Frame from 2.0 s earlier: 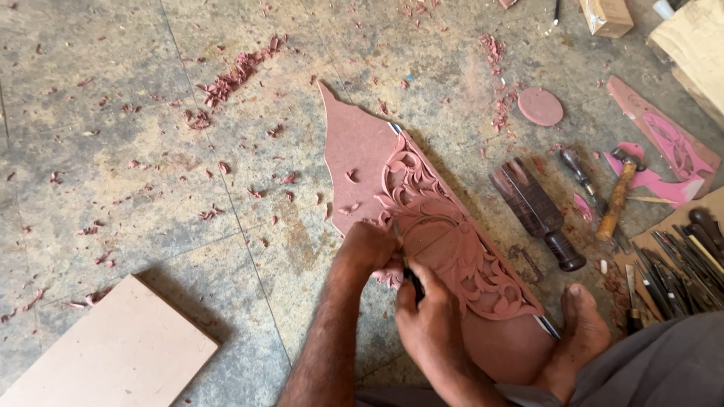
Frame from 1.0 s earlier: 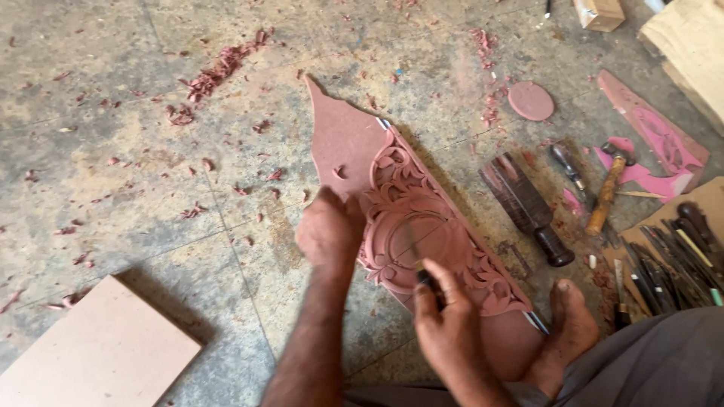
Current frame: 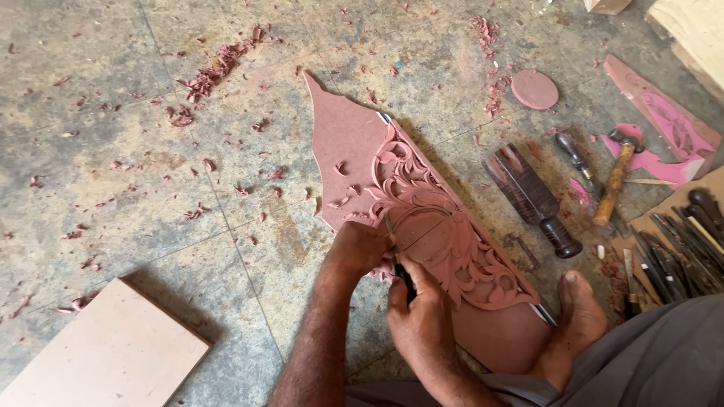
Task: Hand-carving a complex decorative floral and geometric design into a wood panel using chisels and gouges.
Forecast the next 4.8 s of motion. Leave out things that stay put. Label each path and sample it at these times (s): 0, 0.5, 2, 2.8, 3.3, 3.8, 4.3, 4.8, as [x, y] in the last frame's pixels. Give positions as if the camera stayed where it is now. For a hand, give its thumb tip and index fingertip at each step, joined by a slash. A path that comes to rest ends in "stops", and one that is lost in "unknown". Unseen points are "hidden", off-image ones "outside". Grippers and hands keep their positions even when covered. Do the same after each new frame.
black-handled carving chisel: [398, 265] [398, 264] [396, 259] [400, 255] [402, 257] [400, 254] [440, 230] [403, 259]
left hand: [393, 237]/[391, 252] [394, 238]/[390, 254] [395, 235]/[391, 249] [400, 233]/[395, 248] [396, 231]/[391, 252] [396, 236]/[390, 250] [390, 212]/[400, 200] [397, 240]/[398, 260]
right hand: [400, 287]/[402, 258] [398, 283]/[399, 254] [394, 279]/[399, 253] [400, 278]/[404, 252] [401, 279]/[402, 255] [398, 276]/[400, 253] [436, 253]/[442, 228] [408, 281]/[410, 255]

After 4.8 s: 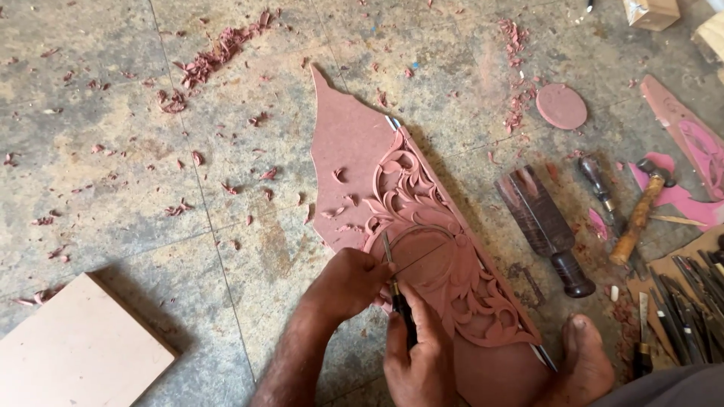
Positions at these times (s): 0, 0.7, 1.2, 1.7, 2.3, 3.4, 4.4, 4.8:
black-handled carving chisel: [396, 289] [390, 281] [391, 279] [387, 281] [419, 280] [397, 286] [401, 274] [396, 294]
left hand: [391, 267]/[390, 288] [390, 261]/[384, 282] [393, 260]/[387, 282] [393, 261]/[383, 286] [364, 200]/[366, 190] [399, 263]/[388, 282] [404, 260]/[392, 283] [391, 274]/[391, 300]
right hand: [398, 315]/[404, 285] [391, 307]/[396, 275] [387, 301]/[394, 273] [385, 306]/[391, 276] [415, 301]/[423, 273] [395, 309]/[399, 283] [400, 298]/[405, 271] [396, 317]/[396, 287]

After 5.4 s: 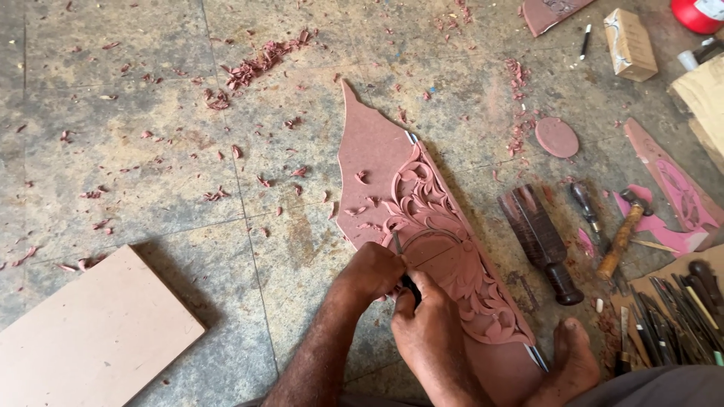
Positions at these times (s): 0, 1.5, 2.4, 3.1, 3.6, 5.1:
black-handled carving chisel: [404, 275] [408, 266] [409, 265] [422, 283] [405, 284] [470, 260]
left hand: [407, 266]/[401, 286] [407, 258]/[407, 271] [410, 255]/[410, 269] [372, 211]/[374, 226] [401, 265]/[398, 286] [374, 255]/[377, 245]
right hand: [405, 294]/[406, 276] [408, 282]/[408, 267] [407, 279]/[412, 264] [422, 302]/[427, 279] [406, 303]/[407, 278] [475, 282]/[474, 258]

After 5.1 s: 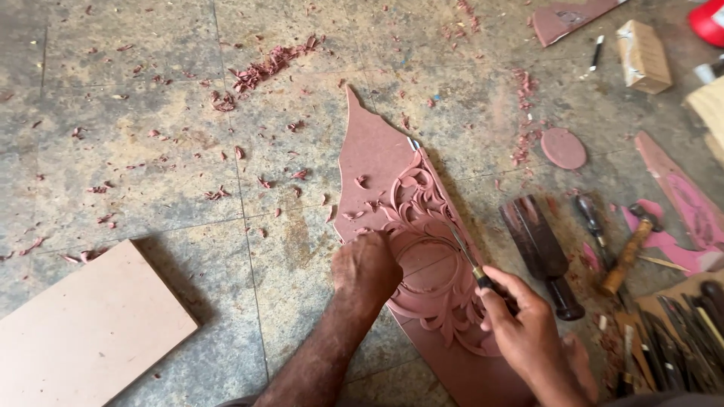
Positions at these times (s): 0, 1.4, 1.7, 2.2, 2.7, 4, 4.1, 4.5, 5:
black-handled carving chisel: [477, 272] [481, 255] [463, 259] [417, 199] [388, 187] hidden hidden [380, 181] [379, 217]
left hand: [379, 261]/[383, 251] [423, 297]/[429, 289] [371, 249]/[383, 230] [400, 221]/[399, 215] [389, 215]/[381, 200] [376, 222]/[374, 213] [384, 219]/[384, 207] [390, 222]/[384, 225] [392, 227]/[385, 201]
right hand: [482, 296]/[482, 270] [488, 276]/[491, 255] [467, 280]/[471, 257] [419, 190]/[415, 192] [356, 137]/[374, 138] [406, 216]/[414, 217] [428, 224]/[421, 223] [385, 192]/[395, 193] [318, 174]/[360, 183]

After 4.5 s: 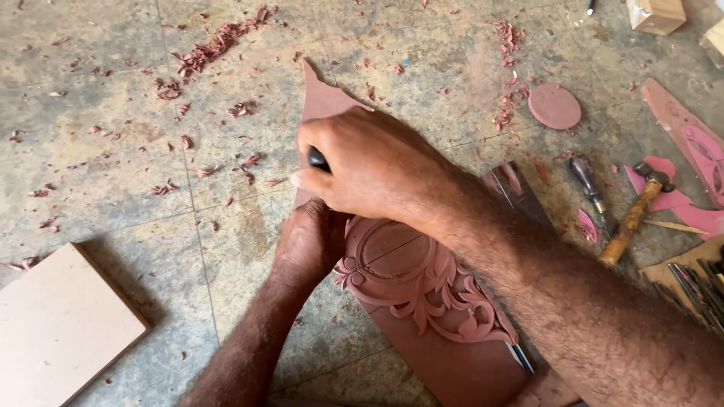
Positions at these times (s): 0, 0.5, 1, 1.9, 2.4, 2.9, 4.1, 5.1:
black-handled carving chisel: [321, 165] [330, 204] [370, 221] [367, 274] [421, 257] [512, 305] [451, 294] [464, 278]
left hand: [345, 207]/[342, 212] [345, 213]/[335, 186] [331, 232]/[337, 219] [362, 248]/[362, 265] [353, 232]/[356, 216] [316, 247]/[321, 257] [377, 290]/[367, 279] [361, 276]/[359, 264]
right hand: [313, 175]/[324, 175] [227, 162]/[275, 168] [384, 233]/[391, 235] [364, 293]/[371, 262] [426, 277]/[434, 244] [509, 325]/[518, 293] [443, 313]/[464, 304] [457, 300]/[468, 287]

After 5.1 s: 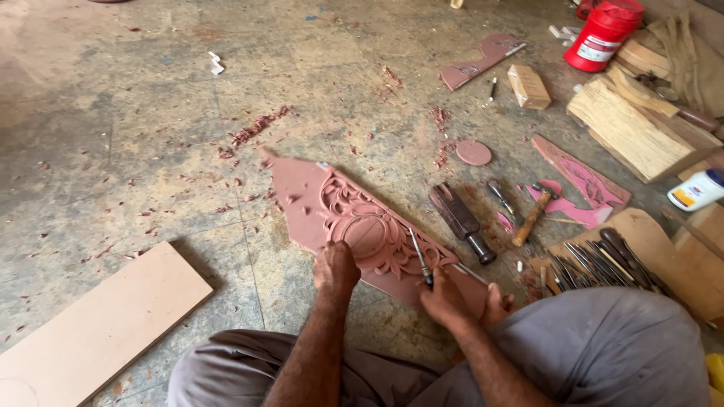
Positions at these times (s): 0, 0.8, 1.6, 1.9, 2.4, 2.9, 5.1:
black-handled carving chisel: [424, 268] [428, 238] [437, 226] [442, 225] [422, 211] [417, 222] hidden
pink carved wood panel: [366, 233] [350, 245] [357, 244] [352, 243] [349, 238] [344, 243] [344, 243]
dark wooden mallet: [459, 219] [459, 219] [459, 219] [450, 202] [436, 172] [438, 185] [438, 185]
left hand: [345, 267]/[344, 258] [306, 268]/[295, 275] [245, 235]/[231, 223] [247, 210]/[231, 197] [225, 226]/[204, 226] [358, 368]/[330, 353] [391, 366]/[381, 369]
right hand: [420, 284]/[429, 277] [424, 254]/[432, 249] [423, 240]/[428, 243] [425, 233]/[426, 231] [409, 220]/[408, 216] [404, 233]/[405, 227] unknown

